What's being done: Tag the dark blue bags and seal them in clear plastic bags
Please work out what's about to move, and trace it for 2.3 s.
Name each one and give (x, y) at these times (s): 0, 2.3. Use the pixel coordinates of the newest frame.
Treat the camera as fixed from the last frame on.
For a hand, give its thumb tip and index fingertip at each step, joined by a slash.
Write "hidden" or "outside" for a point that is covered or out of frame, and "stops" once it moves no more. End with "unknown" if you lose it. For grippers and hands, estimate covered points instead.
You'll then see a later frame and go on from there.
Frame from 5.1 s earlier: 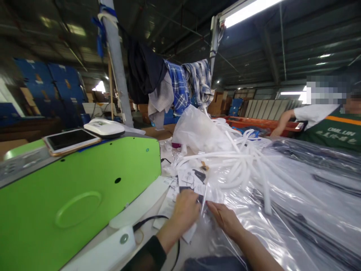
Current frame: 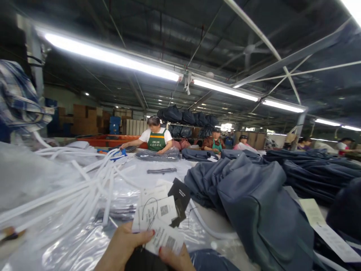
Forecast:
dark blue bag in clear plastic wrap: (212, 262) outside
left hand: (157, 229)/(154, 225) outside
right hand: (161, 253)/(154, 233) outside

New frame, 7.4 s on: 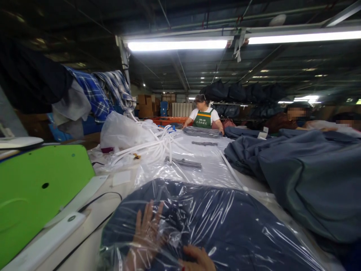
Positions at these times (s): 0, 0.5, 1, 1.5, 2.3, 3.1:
dark blue bag in clear plastic wrap: (203, 230) (206, 234) (207, 241) (210, 241) (209, 244) (207, 246)
left hand: (166, 229)/(162, 206) (165, 236)/(165, 229) (174, 229)/(168, 211) (168, 225)/(164, 210) (164, 244)/(164, 230) unknown

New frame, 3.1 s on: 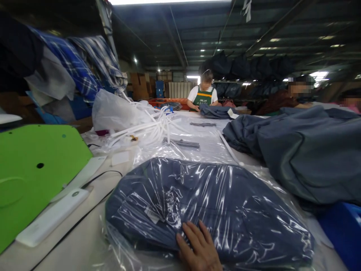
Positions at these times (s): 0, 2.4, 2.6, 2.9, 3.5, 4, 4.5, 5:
dark blue bag in clear plastic wrap: (204, 211) (184, 198) stops
white label backing strip: (80, 178) hidden hidden (165, 215) (159, 219) (154, 221) (158, 215) (162, 213)

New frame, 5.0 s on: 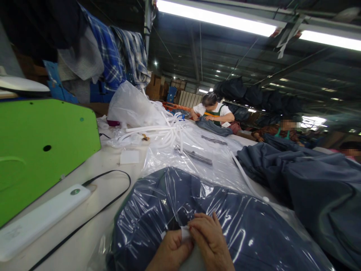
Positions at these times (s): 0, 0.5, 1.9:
white label backing strip: (191, 254) (195, 255) (191, 270)
small white barcode sticker: hidden (209, 245) (199, 249)
left hand: (197, 245)/(201, 249) (193, 241)/(194, 226) (198, 244)/(196, 253)
right hand: (194, 231)/(188, 229) (213, 244)/(217, 241) (202, 242)/(201, 244)

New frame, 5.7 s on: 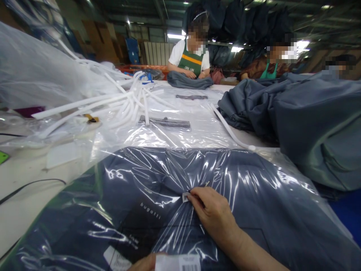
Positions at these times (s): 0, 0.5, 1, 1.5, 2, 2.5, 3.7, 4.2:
white label backing strip: hidden hidden (179, 264) (178, 266) (180, 257) (181, 253) outside outside
right hand: (191, 194)/(190, 198) (189, 194)/(193, 192) (189, 195)/(193, 190) (192, 195)/(197, 184) (179, 222)/(180, 204) (177, 232)/(179, 211) (188, 218)/(183, 204) unknown

